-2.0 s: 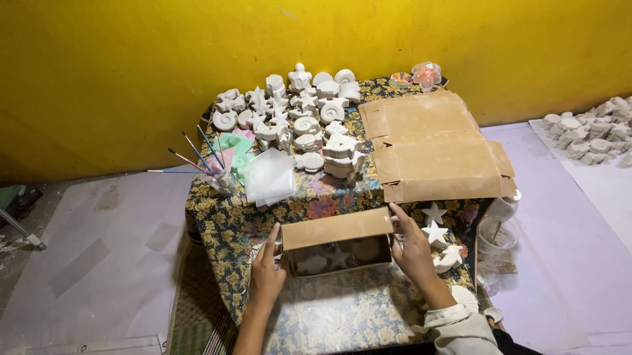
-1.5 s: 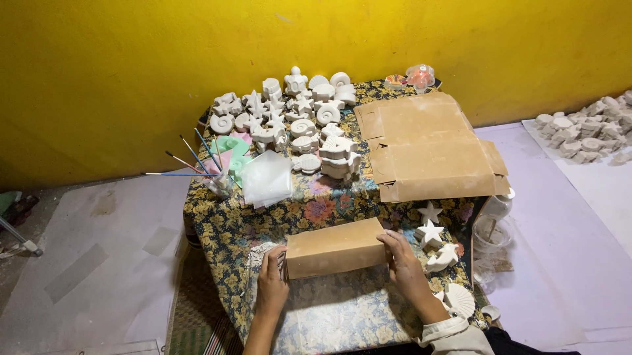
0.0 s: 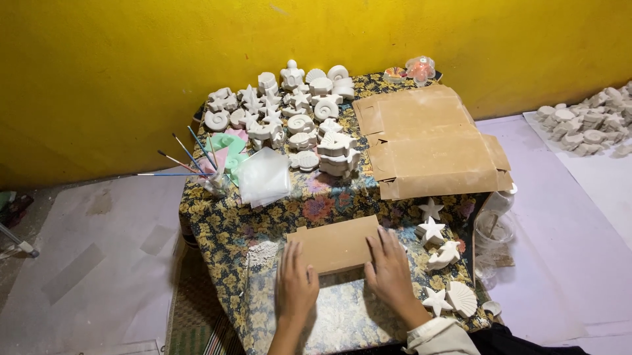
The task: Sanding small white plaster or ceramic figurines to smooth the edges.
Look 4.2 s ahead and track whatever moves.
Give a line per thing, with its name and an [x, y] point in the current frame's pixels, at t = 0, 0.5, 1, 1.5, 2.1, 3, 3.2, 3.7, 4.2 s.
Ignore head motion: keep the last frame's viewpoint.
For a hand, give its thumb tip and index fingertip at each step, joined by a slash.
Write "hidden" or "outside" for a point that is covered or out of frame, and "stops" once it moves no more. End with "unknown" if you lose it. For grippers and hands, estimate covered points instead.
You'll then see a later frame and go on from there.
left hand: [310, 267]/[299, 244] [335, 248]/[323, 224] [320, 250]/[306, 225] [313, 234]/[312, 225] [314, 233]/[311, 227] [309, 229]/[303, 231] [301, 237]/[294, 228] [313, 284]/[294, 253] [312, 281]/[310, 261]
right hand: [367, 262]/[369, 235] [338, 255]/[336, 229] [364, 245]/[368, 219] [319, 231]/[320, 224] [317, 228]/[324, 227] [363, 220]/[364, 220] [374, 226]/[379, 211] [378, 268]/[384, 241] [365, 268]/[368, 244]

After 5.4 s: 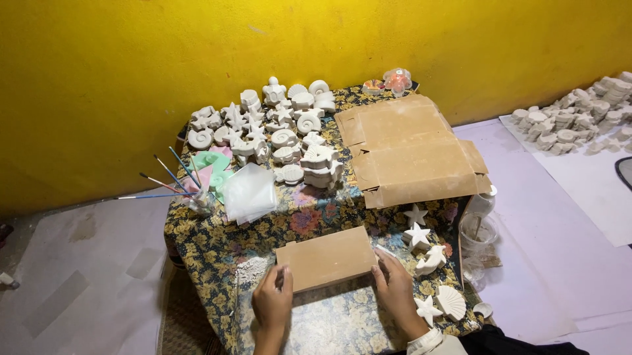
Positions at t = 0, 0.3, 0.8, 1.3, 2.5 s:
brown cardboard box: [326, 260] [326, 260] [326, 259] [324, 262] [348, 281]
left hand: [285, 273]/[287, 269] [293, 249]/[290, 243] [291, 244]/[290, 247] [287, 246]/[287, 243] [334, 302]/[332, 278]
right hand: [374, 268]/[377, 250] [370, 266]/[375, 252] [367, 263]/[366, 259] [357, 256]/[355, 254] [433, 290]/[405, 281]

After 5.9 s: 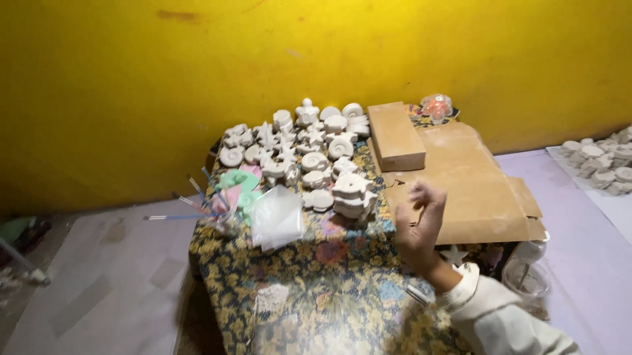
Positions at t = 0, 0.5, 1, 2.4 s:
clear plastic bag: [296, 330] outside outside outside
right hand: [401, 204]/[413, 185] [282, 327]/[279, 318] [290, 321]/[291, 320] outside/[296, 346]

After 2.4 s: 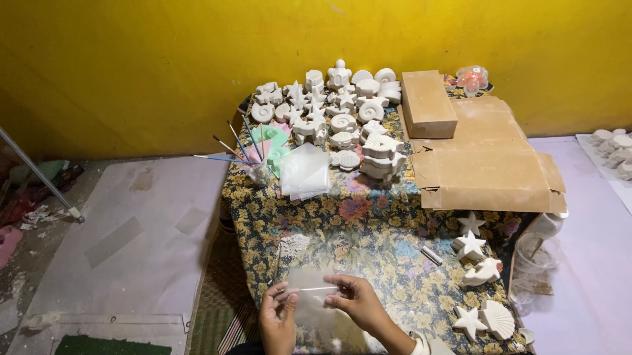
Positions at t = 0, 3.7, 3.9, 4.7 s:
clear plastic bag: [316, 299] [305, 173] stops
left hand: [293, 295]/[287, 286] [332, 314]/[342, 326] [336, 314]/[340, 311] [367, 322]/[360, 315]
right hand: [325, 300]/[324, 279] [373, 298]/[383, 309] [450, 291]/[447, 279] [498, 328]/[511, 295]

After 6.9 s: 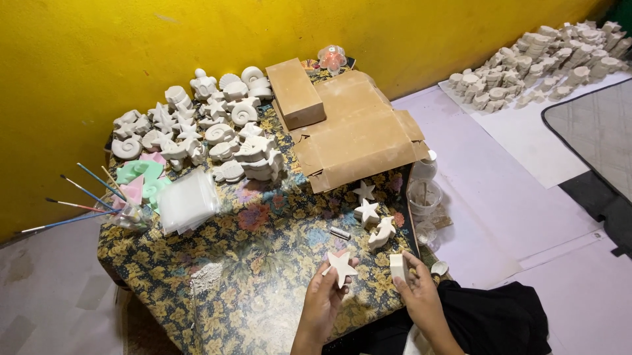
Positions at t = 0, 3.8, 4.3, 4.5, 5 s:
white plaster scallop shell: [399, 268] [214, 127] stops
right hand: [395, 277]/[402, 252] [191, 102]/[173, 86] [277, 223]/[255, 221] unknown

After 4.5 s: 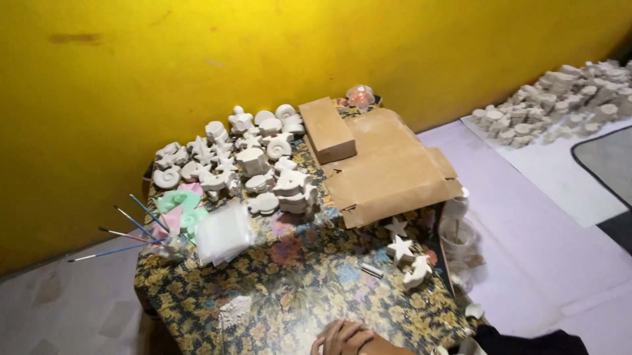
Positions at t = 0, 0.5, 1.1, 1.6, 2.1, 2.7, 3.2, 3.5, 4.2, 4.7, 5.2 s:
white plaster dolphin: [419, 270] [419, 270] [414, 276] [364, 349] [337, 352] [324, 338] [325, 341] [326, 343] [327, 343] [326, 341] [319, 330]
small metal scraper blade: [371, 270] [371, 270] [371, 270] [371, 270] [371, 270] [350, 294] [332, 340] [331, 340] [325, 330] stops
left hand: [356, 337]/[368, 336] [358, 343]/[363, 328] [354, 348]/[357, 342] [338, 342]/[360, 334] [324, 347]/[344, 335] [312, 329]/[327, 318] [316, 334]/[323, 319] [318, 336]/[325, 321] [318, 334]/[326, 320] [316, 331]/[324, 316] [313, 325]/[321, 309]

